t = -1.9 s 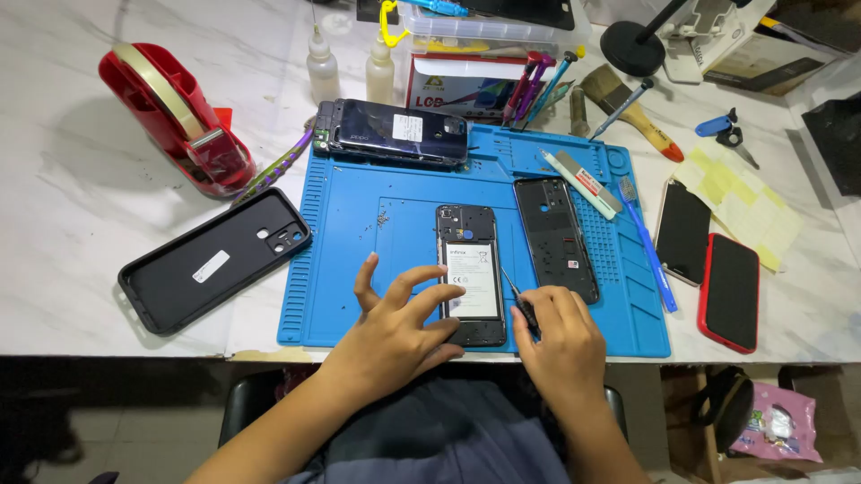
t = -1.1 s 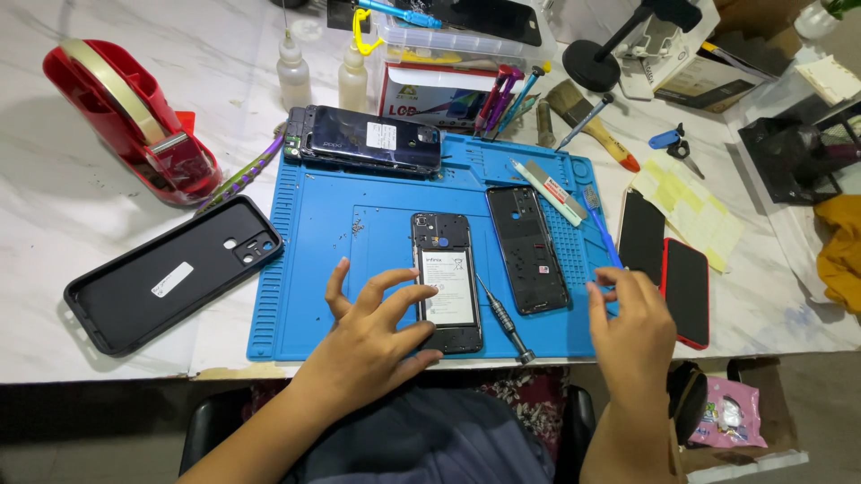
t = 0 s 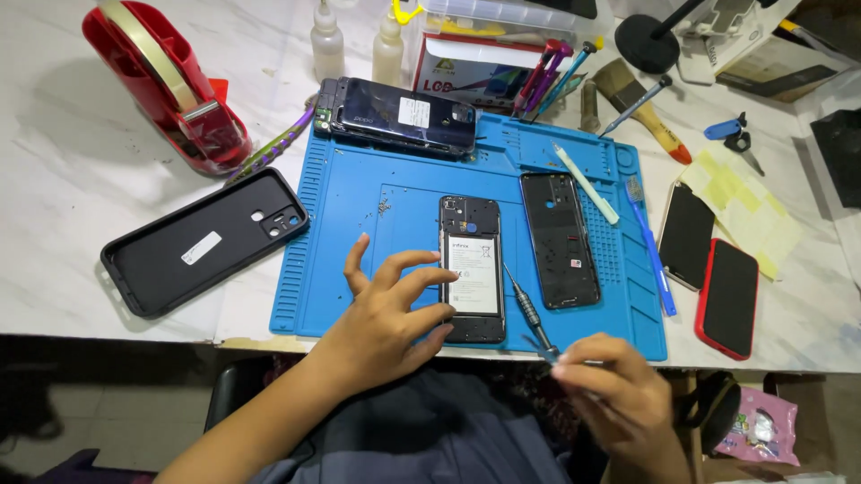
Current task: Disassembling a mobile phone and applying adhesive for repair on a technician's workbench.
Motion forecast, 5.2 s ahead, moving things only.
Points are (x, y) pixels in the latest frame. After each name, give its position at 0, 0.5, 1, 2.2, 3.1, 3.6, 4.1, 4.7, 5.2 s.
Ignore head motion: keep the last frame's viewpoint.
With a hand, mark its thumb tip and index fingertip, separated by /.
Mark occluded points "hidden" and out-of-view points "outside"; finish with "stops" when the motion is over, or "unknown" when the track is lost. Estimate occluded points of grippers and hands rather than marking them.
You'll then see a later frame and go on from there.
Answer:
flat metal pry tool with red label: (568, 358) (549, 347) (543, 346) (515, 393) (530, 347) (535, 339) (609, 291) (589, 314) (509, 378)
small black phone bottom cover plate: (476, 329) (476, 329) (476, 329) (476, 329) (472, 309) (482, 311) (585, 263) (559, 281) (475, 335)
left hand: (450, 325)/(442, 325) (450, 332)/(442, 326) (447, 329)/(440, 328) (452, 343)/(446, 322) (448, 301)/(430, 317) (451, 310)/(443, 316) (427, 292)/(430, 296) (427, 300)/(429, 303) (453, 324)/(452, 335)
right hand: (564, 385)/(557, 372) (532, 347)/(527, 340) (523, 345)/(518, 344) (507, 383)/(500, 379) (529, 345)/(521, 339) (519, 316)/(516, 313) (597, 280)/(600, 289) (578, 300)/(584, 306) (503, 343)/(505, 340)

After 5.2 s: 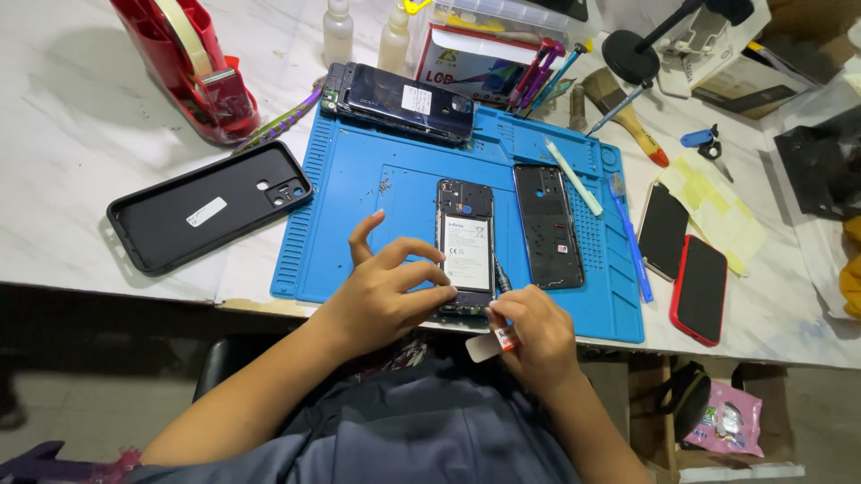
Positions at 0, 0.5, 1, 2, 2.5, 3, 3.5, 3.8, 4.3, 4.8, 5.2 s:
flat metal pry tool with red label: (498, 340) (529, 327) (534, 331) (584, 243) (546, 151) (535, 163) (532, 161) (528, 156) (522, 154) (514, 150) (514, 148)
left hand: (448, 287)/(446, 298) (434, 287)/(449, 298) (448, 318)/(444, 311) (465, 312)/(459, 284) (469, 155)/(478, 145) (451, 192)/(455, 176) (458, 205)/(459, 184) (461, 217)/(459, 184) stops
right hand: (492, 312)/(495, 308) (516, 328)/(523, 324) (503, 330)/(527, 309) (571, 231)/(559, 236) (527, 146)/(530, 150) (519, 164)/(524, 159) (517, 160)/(522, 155) (517, 157)/(546, 130) (514, 156)/(545, 111) (508, 153)/(540, 100) (505, 151)/(533, 102)

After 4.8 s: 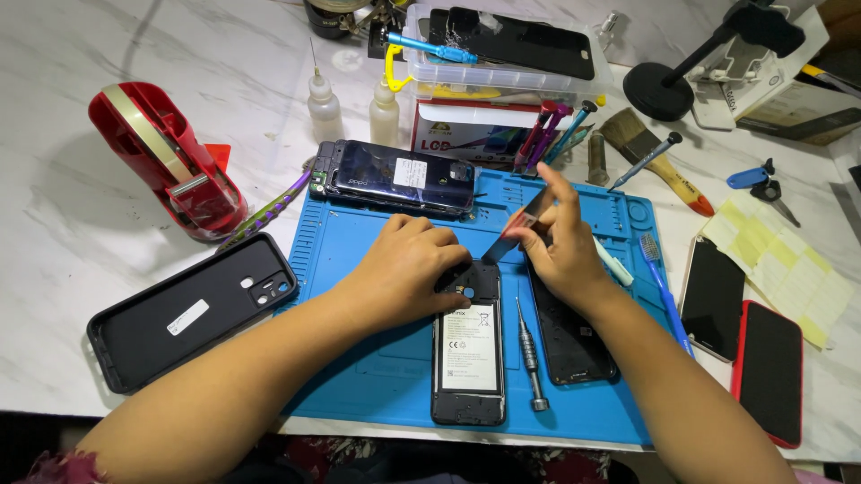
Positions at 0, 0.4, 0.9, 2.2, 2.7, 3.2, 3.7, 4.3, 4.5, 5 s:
flat metal pry tool with red label: (519, 225) (520, 220) (532, 235) (532, 236) (513, 249) (517, 267) (537, 226) stops
left hand: (462, 303)/(461, 263) (461, 304)/(461, 264) (448, 305)/(460, 260) (429, 296)/(443, 242) (427, 290)/(427, 260) (432, 290)/(428, 259) (443, 297)/(437, 259) (456, 298)/(450, 261) stops
right hand: (513, 227)/(545, 169) (510, 224)/(538, 170) (519, 241)/(550, 197) (520, 236)/(552, 198) (502, 247)/(533, 232) (491, 274)/(500, 269) (536, 219)/(570, 193) (532, 219)/(559, 184) stops

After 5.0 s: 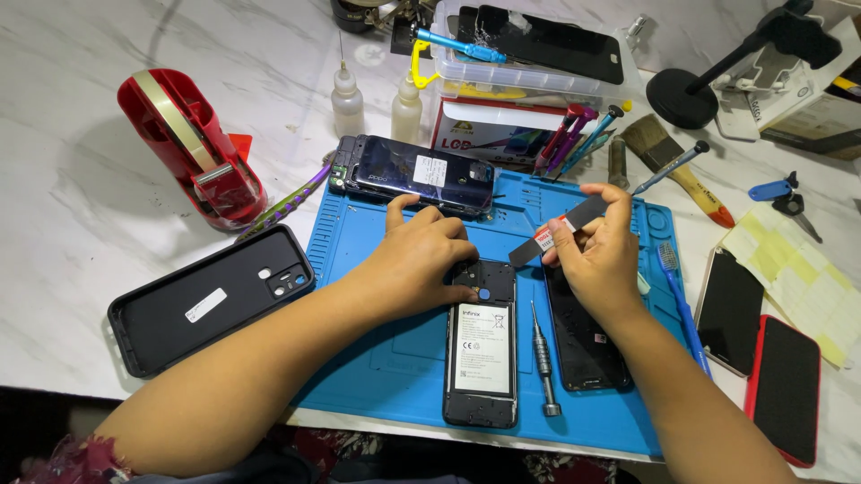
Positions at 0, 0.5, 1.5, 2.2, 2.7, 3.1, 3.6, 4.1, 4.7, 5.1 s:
flat metal pry tool with red label: (557, 230) (555, 229) (556, 228) (552, 231) (550, 237) (546, 236) (548, 238) (556, 247) stops
left hand: (470, 297)/(466, 260) (469, 297)/(465, 260) (469, 298)/(467, 259) (469, 299)/(467, 261) (469, 301)/(467, 263) (468, 303)/(463, 255) (456, 317)/(451, 261) stops
right hand: (553, 220)/(582, 188) (555, 216)/(578, 189) (559, 214)/(584, 194) (554, 217)/(577, 195) (553, 221)/(571, 200) (550, 220)/(568, 196) (546, 226)/(566, 193) (553, 241)/(582, 221) (557, 232)/(578, 209) (547, 236)/(566, 204)

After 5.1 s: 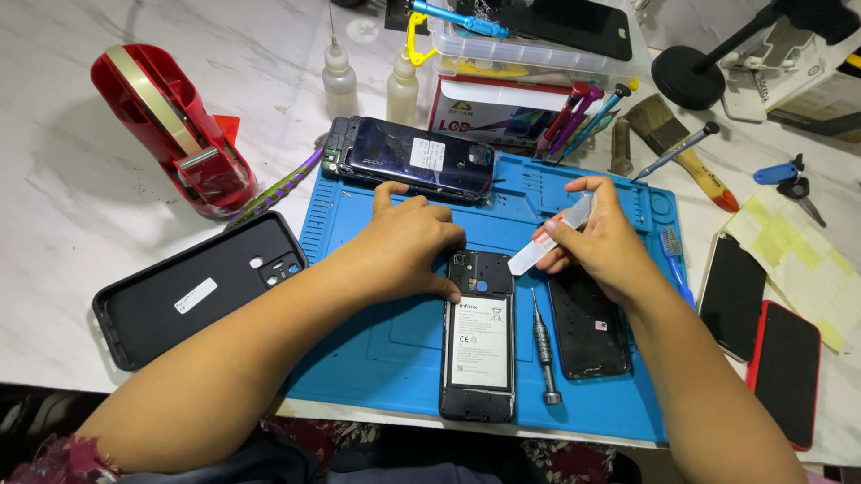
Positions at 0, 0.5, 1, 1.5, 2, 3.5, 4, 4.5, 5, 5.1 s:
left hand: (455, 304)/(453, 247) (456, 305)/(452, 246) (456, 305)/(451, 245) (456, 304)/(453, 247) (456, 304)/(453, 246) (454, 308)/(453, 249) (441, 280)/(450, 246) (443, 265)/(467, 223) (447, 272)/(471, 233) (445, 274)/(465, 242)
right hand: (548, 222)/(568, 188) (551, 228)/(582, 188) (550, 231)/(571, 190) (541, 224)/(561, 185) (539, 225)/(563, 182) (532, 233)/(554, 193) (531, 234)/(555, 194) (530, 233)/(553, 191) (531, 240)/(550, 198) (532, 240)/(551, 198)

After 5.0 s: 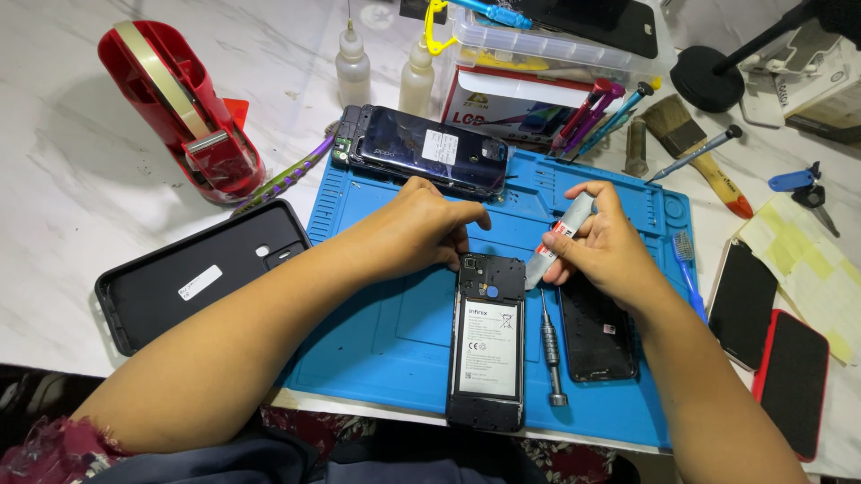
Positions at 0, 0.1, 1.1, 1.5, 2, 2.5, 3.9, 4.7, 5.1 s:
flat metal pry tool with red label: (558, 239) (559, 240) (557, 240) (557, 241) (556, 241) (553, 239) (607, 212) (573, 215) (550, 223)
opened phone with white battery: (488, 342) (488, 342) (488, 344) (488, 344) (486, 342) (485, 342) (511, 326) (504, 325) (494, 326)
left hand: (456, 268)/(482, 229) (455, 269)/(477, 237) (479, 272)/(472, 275) (482, 262)/(478, 265) (440, 313)/(462, 249) (448, 309)/(463, 252) (486, 279)/(518, 229) (477, 274)/(501, 230) (468, 278)/(474, 240)
right hand: (543, 238)/(564, 196) (544, 238)/(565, 196) (544, 239)/(565, 195) (542, 239)/(563, 193) (542, 240)/(566, 196) (541, 236)/(562, 200) (598, 210)/(642, 175) (580, 202)/(594, 175) (563, 210)/(572, 186)

